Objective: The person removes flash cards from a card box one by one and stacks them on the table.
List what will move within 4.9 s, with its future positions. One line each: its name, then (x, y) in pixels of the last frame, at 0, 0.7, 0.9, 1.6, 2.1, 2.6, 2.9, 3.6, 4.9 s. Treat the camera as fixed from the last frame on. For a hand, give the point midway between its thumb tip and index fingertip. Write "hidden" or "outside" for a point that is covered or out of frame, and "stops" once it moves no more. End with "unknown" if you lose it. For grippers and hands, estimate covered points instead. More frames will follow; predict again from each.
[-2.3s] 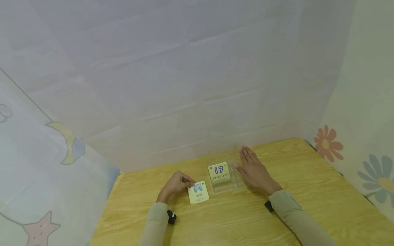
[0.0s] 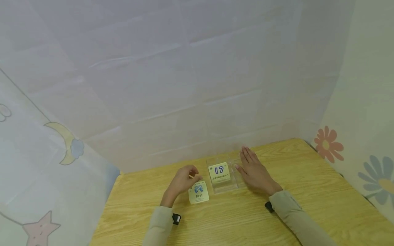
left hand: (204, 176) (209, 166) (211, 166) (220, 169) (225, 170) (224, 171) (225, 172) (225, 173) (222, 170)

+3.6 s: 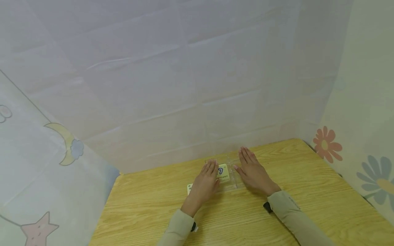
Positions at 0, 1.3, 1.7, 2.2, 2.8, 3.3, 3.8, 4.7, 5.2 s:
flash card with blue 17: (222, 173) (218, 174) (217, 173) (217, 173) (216, 169) (212, 166) (210, 166) (201, 170) (199, 175)
left hand: (223, 173) (219, 170) (219, 170) (219, 168) (216, 164) (211, 159) (208, 159) (199, 164) (195, 168)

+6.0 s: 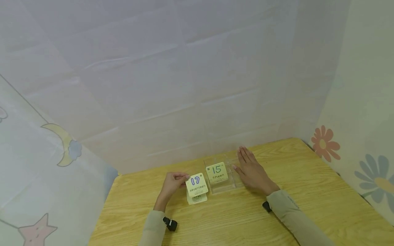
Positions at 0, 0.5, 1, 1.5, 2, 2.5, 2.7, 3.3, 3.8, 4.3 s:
flash card with blue 17: (196, 185) (196, 190) (196, 190) (198, 192) (198, 194) (198, 194) (191, 194) stops
left hand: (193, 177) (192, 181) (192, 182) (193, 184) (194, 184) (194, 184) (194, 183) (197, 178) (204, 173) (206, 171)

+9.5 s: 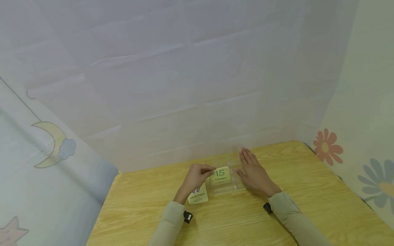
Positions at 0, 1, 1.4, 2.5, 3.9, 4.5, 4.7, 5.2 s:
flash card with teal 15: (220, 174) (219, 173) (218, 171) (209, 175) (197, 187) (196, 189) stops
left hand: (219, 172) (218, 168) (216, 166) (206, 169) (192, 181) (192, 184) stops

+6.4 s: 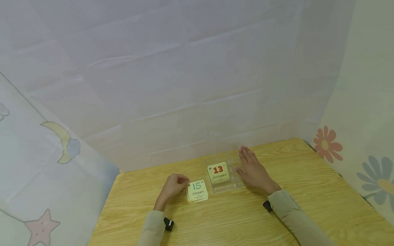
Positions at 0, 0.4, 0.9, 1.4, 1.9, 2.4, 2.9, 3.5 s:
left hand: (193, 183) (193, 181) (197, 177) (200, 177) (205, 174) (208, 172) (213, 168) (222, 171)

